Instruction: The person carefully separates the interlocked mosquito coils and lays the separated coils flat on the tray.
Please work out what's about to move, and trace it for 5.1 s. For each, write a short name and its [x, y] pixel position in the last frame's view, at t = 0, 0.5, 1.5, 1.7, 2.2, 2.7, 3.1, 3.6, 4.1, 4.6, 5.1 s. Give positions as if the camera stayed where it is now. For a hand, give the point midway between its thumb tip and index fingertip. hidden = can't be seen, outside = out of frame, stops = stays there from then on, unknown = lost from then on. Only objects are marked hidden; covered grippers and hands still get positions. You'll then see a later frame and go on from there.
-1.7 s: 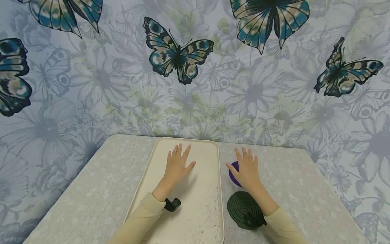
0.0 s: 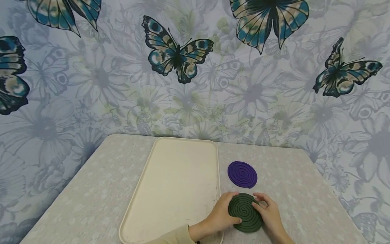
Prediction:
green mosquito coil: [246, 211] [240, 187] [205, 147] [207, 147] [207, 146] [203, 146] [206, 146] [202, 147] [205, 145] [198, 139] [195, 136]
green mosquito coil: [246, 211] [240, 187] [205, 147] [207, 147] [207, 146] [205, 146] [209, 145] [205, 146] [212, 144] [219, 140] [217, 142]
left hand: [235, 206] [221, 176] [186, 143] [189, 145] [199, 149] [199, 148] [201, 149] [200, 146] [204, 150] [186, 142] [179, 138]
right hand: [247, 198] [244, 175] [215, 144] [213, 145] [208, 145] [203, 147] [205, 145] [205, 144] [208, 147] [225, 143] [223, 144]

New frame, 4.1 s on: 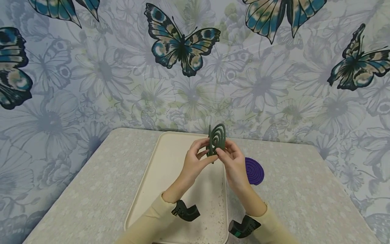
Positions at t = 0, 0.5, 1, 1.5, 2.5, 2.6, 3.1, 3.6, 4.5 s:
green mosquito coil: [210, 142] [203, 135] [200, 132] [194, 131] [192, 130] [192, 131] [195, 133] [193, 137] [179, 149]
green mosquito coil: [218, 140] [226, 137] [224, 138] [222, 138] [225, 138] [226, 138] [228, 138] [234, 134] [225, 139]
left hand: [209, 147] [190, 138] [184, 134] [175, 129] [171, 127] [172, 127] [174, 129] [173, 130] [163, 143]
right hand: [214, 144] [232, 139] [229, 140] [229, 138] [232, 137] [233, 137] [236, 136] [242, 134] [233, 137]

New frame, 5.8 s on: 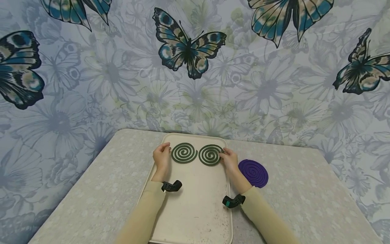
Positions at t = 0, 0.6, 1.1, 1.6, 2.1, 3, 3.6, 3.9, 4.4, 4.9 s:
purple mosquito coil: [253, 174] [253, 174] [253, 174] [254, 173] [254, 173] [225, 149] [227, 151] [227, 148] [225, 146] [223, 145]
purple mosquito coil: [253, 174] [253, 174] [253, 174] [254, 173] [254, 173] [225, 149] [227, 151] [227, 148] [226, 146] [225, 146]
left hand: [164, 145] [181, 147] [218, 158] [239, 165] [235, 161] [206, 144] [211, 150] stops
right hand: [217, 150] [229, 149] [254, 156] [261, 163] [258, 165] [232, 143] [230, 144] [232, 140] [219, 147] [220, 145]

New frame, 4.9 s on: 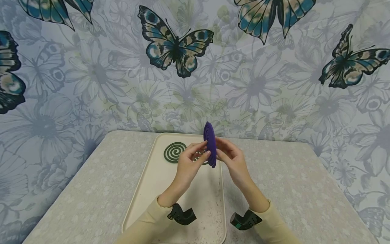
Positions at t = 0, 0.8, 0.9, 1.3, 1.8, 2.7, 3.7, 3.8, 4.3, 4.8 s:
purple mosquito coil: [211, 144] [214, 145] [217, 145] [215, 145] [217, 144] [217, 144] [217, 145] [217, 145] [219, 145] [220, 151]
left hand: [204, 147] [205, 147] [204, 147] [200, 145] [191, 141] [197, 144] [189, 139] [189, 139] [192, 139] [202, 146]
right hand: [210, 143] [213, 143] [211, 145] [211, 145] [221, 141] [221, 141] [222, 142] [222, 141] [223, 140] [220, 142]

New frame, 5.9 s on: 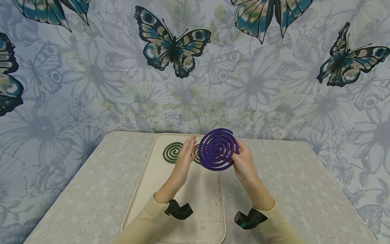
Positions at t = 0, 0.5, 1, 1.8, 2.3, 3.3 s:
purple mosquito coil: [217, 148] [210, 143] [210, 145] [207, 145] [196, 144] [173, 175]
purple mosquito coil: [219, 149] [211, 143] [211, 145] [214, 142] [219, 139] [216, 142]
left hand: [195, 141] [188, 141] [187, 141] [184, 137] [174, 137] [157, 165]
right hand: [219, 144] [223, 141] [222, 144] [226, 139] [229, 137] [225, 140]

